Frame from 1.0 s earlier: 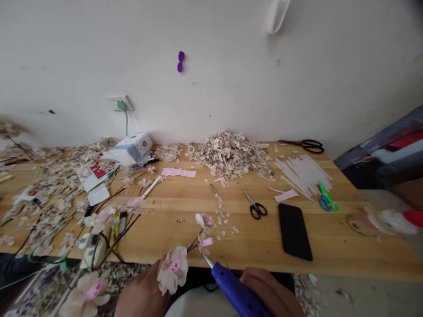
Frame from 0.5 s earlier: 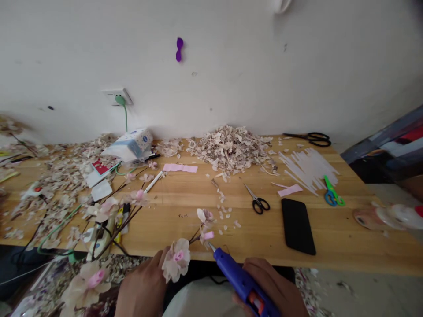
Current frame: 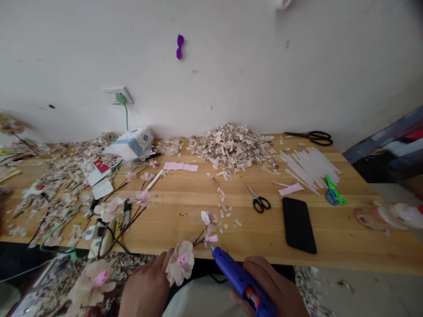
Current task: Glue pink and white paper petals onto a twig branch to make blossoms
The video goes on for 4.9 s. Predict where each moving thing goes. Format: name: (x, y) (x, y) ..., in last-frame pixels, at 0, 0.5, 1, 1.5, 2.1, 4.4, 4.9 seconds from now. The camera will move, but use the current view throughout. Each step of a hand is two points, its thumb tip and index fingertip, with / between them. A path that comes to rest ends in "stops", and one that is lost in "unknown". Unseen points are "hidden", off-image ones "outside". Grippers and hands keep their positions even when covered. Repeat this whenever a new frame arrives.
twig branch with paper blossoms: (179, 262) (178, 262) (177, 264) (176, 265) (176, 265) (100, 280) (111, 278)
blue hot glue gun: (239, 279) (237, 280) (233, 287) (228, 288) (229, 287) (177, 218) (177, 218)
left hand: (159, 271)/(175, 259) (156, 272)/(174, 259) (154, 273)/(169, 267) (155, 274)/(175, 260) (152, 272)/(169, 266) (104, 286)/(124, 263) (114, 286)/(127, 271)
right hand: (240, 291)/(241, 273) (240, 292)/(242, 274) (240, 293)/(241, 279) (237, 291)/(238, 278) (235, 290)/(238, 278) (224, 205)/(225, 201) (226, 205)/(227, 200)

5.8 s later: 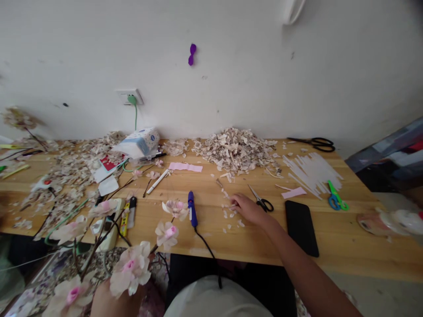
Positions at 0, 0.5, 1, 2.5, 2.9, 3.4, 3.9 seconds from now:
twig branch with paper blossoms: (131, 269) (138, 266) (165, 270) (181, 273) (183, 273) stops
small white paper petal: (231, 204) (244, 200) (219, 249) (210, 241) (211, 242) stops
left hand: (128, 275)/(141, 273) (132, 277)/(144, 280) (143, 284)/(164, 263) (157, 279)/(175, 264) (158, 279)/(176, 264) (160, 278)/(176, 265) (163, 275)/(178, 260)
right hand: (229, 207)/(228, 202) (240, 198)/(241, 199) (229, 248)/(222, 251) (219, 246)/(213, 244) stops

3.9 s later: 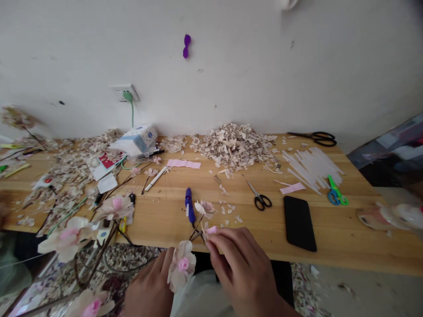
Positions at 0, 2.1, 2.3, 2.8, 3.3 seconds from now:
twig branch with paper blossoms: (181, 266) hidden hidden (167, 267) (167, 269)
blue hot glue gun: (190, 205) hidden hidden (237, 281) (235, 284)

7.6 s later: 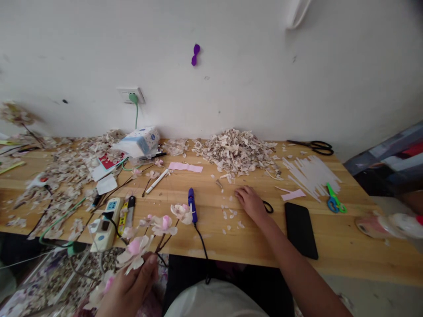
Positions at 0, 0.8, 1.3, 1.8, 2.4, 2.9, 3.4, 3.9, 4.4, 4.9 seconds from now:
twig branch with paper blossoms: (134, 252) (154, 267) (168, 273) (171, 273) (173, 273) (175, 274) (178, 274) (179, 275) (170, 270) (104, 281)
small white paper petal: (236, 194) (230, 230) (208, 257) (210, 254) (217, 252) (216, 258) (216, 257) (218, 257) hidden hidden
left hand: (156, 257)/(154, 282) (165, 272)/(173, 275) (164, 283)/(179, 279) unknown
right hand: (235, 196)/(235, 190) (236, 232)/(233, 232) (219, 263)/(210, 260) (220, 257)/(211, 255) (228, 260)/(219, 255) (225, 261)/(219, 261) (224, 260)/(217, 260) (227, 260)/(220, 260) (239, 257)/(233, 250) (239, 206)/(240, 205)

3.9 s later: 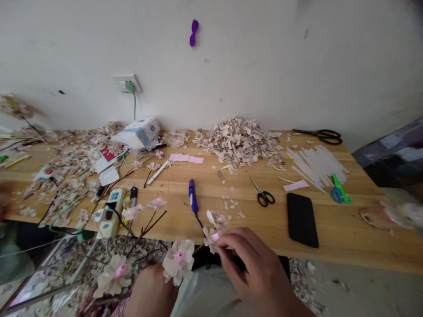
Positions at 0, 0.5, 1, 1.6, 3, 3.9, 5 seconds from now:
twig branch with paper blossoms: (178, 261) (170, 257) (105, 266) (123, 256) (156, 251) (175, 249) (177, 249)
small white paper petal: hidden hidden hidden (232, 196) (213, 256) (210, 249) (212, 250)
left hand: (167, 275)/(179, 281) (169, 266)/(179, 266) (131, 278)/(133, 280) (146, 270)/(143, 278) (173, 264)/(169, 278) (189, 267)/(180, 292) (191, 267)/(183, 291)
right hand: (224, 248)/(217, 248) (237, 245)/(231, 238) (239, 196)/(240, 196) (231, 193)/(232, 188) (226, 270)/(210, 263) (219, 248)/(212, 250) (223, 251)/(215, 246)

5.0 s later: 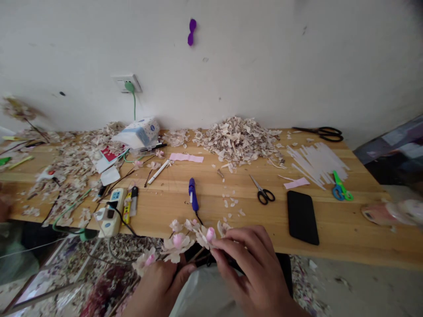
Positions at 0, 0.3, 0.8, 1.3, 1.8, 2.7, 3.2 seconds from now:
twig branch with paper blossoms: (177, 247) (177, 247) (178, 249) (177, 249) (168, 252) (174, 254) (174, 254)
small white paper petal: (211, 246) (211, 247) (213, 249) (214, 254) hidden hidden hidden
left hand: (191, 263)/(184, 288) (191, 264)/(184, 286) (192, 266)/(185, 288) (191, 267)/(182, 289) (182, 272)/(178, 290) (188, 274)/(184, 289) (188, 276)/(184, 288)
right hand: (221, 247)/(213, 242) (221, 249)/(213, 248) (223, 251)/(211, 243) (226, 256)/(215, 247) (239, 268)/(229, 263) (221, 259)/(206, 255) (219, 264)/(206, 259)

